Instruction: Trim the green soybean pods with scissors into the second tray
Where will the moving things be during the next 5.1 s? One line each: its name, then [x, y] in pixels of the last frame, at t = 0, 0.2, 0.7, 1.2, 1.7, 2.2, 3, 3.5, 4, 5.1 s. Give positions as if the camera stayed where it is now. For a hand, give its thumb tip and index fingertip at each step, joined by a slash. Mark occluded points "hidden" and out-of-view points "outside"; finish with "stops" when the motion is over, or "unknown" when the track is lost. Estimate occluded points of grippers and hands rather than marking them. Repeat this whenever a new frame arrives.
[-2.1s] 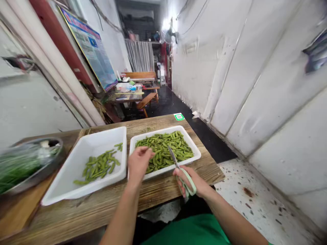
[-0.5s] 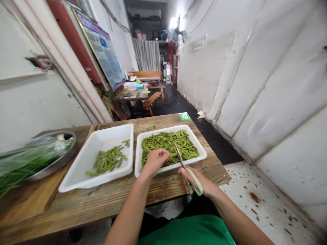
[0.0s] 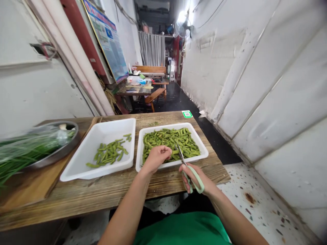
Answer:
green soybean pod: hidden hidden hidden hidden hidden hidden [171, 150] [174, 150] [167, 144] hidden
left hand: [172, 152]/[172, 154] [172, 150]/[171, 151] [172, 148]/[170, 148] [174, 152]/[175, 151] [176, 154]/[178, 156] [132, 141]/[126, 136] [173, 148]/[172, 148] [174, 151]/[173, 150] [171, 146]/[170, 145] [145, 144]/[146, 141]
right hand: [183, 166]/[181, 172] [182, 167]/[180, 173] [181, 170]/[178, 171] [180, 170]/[180, 173] [179, 172]/[182, 173] [187, 165]/[181, 169] [186, 164]/[182, 169] [183, 167]/[184, 173] [183, 168]/[181, 170] [187, 162]/[181, 167]

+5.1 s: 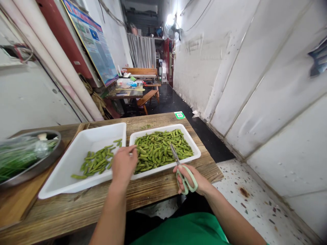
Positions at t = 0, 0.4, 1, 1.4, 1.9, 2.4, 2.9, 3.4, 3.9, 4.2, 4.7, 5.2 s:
green soybean pod: hidden hidden [169, 152] [169, 155] [169, 156] [161, 150] [167, 156] hidden hidden hidden hidden hidden
green soybean pod: hidden hidden hidden hidden hidden hidden hidden hidden [156, 148] [168, 153] stops
left hand: [135, 149]/[137, 147] [161, 150]/[159, 149] [169, 154]/[170, 153] [170, 156]/[171, 156] [170, 158]/[171, 158] [164, 150]/[161, 151] [169, 153]/[165, 155] [117, 148]/[108, 142] [158, 151]/[159, 150] [169, 155]/[169, 154] stops
right hand: [179, 165]/[174, 171] [179, 166]/[174, 171] [176, 170]/[175, 174] [175, 173]/[175, 175] [173, 173]/[177, 176] [176, 169]/[174, 175] [174, 172]/[176, 177] [180, 167]/[174, 171] [176, 169]/[175, 176] [174, 170]/[175, 176] [175, 167]/[171, 172] [172, 170]/[176, 177]

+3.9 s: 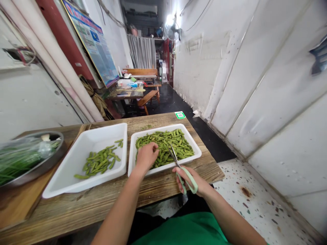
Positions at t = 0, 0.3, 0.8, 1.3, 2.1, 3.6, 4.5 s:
green soybean pod: [156, 148] [168, 152] [169, 153] [167, 154] [168, 151] hidden hidden
left hand: [159, 151]/[160, 150] [169, 155]/[170, 154] [170, 155]/[169, 155] [168, 155]/[167, 154] [169, 150]/[164, 153] [151, 154]/[150, 158] [165, 154]/[163, 152]

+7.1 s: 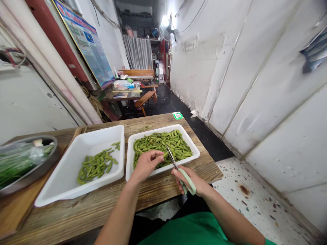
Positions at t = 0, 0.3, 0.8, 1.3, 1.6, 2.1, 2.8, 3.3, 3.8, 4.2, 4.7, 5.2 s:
green soybean pod: [164, 156] [165, 157] [160, 155] [157, 152] [162, 155] [163, 157] hidden hidden hidden hidden hidden hidden
left hand: [164, 157]/[164, 154] [165, 159]/[166, 156] [162, 156]/[161, 154] [161, 154]/[162, 153] [165, 158]/[163, 166] [166, 160]/[164, 170] [161, 155]/[162, 156] [165, 153]/[164, 153] [167, 157]/[167, 158] [164, 153]/[163, 152] [160, 152]/[158, 151] [162, 154]/[159, 155]

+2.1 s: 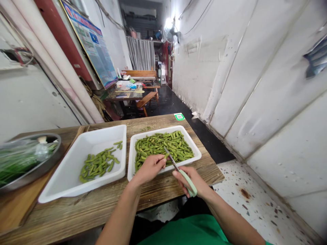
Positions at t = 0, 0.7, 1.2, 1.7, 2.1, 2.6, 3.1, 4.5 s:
left hand: [168, 161]/[166, 170] [163, 155]/[163, 156] [167, 153]/[166, 154] [170, 157]/[169, 158] [166, 153]/[165, 153] [162, 152]/[160, 152] [165, 154]/[161, 156] [165, 153]/[164, 153]
right hand: [172, 174]/[177, 180] [179, 169]/[175, 173] [177, 169]/[175, 175] [175, 170]/[175, 177] stops

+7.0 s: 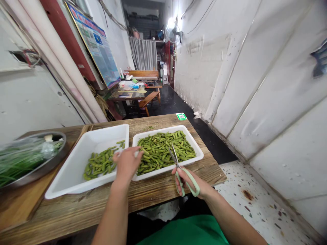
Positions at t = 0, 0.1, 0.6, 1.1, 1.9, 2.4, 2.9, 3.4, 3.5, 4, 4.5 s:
green soybean pod: hidden hidden [161, 150] [166, 155] [159, 148] [164, 153] [165, 155] hidden hidden hidden hidden
left hand: [141, 152]/[141, 149] [152, 156]/[154, 155] [163, 152]/[164, 152] [167, 155]/[168, 156] [160, 148]/[160, 146] [164, 152]/[162, 152] [165, 154]/[162, 157] [143, 155]/[144, 153] [147, 157]/[149, 157] [165, 153]/[165, 155] [166, 154]/[167, 153]

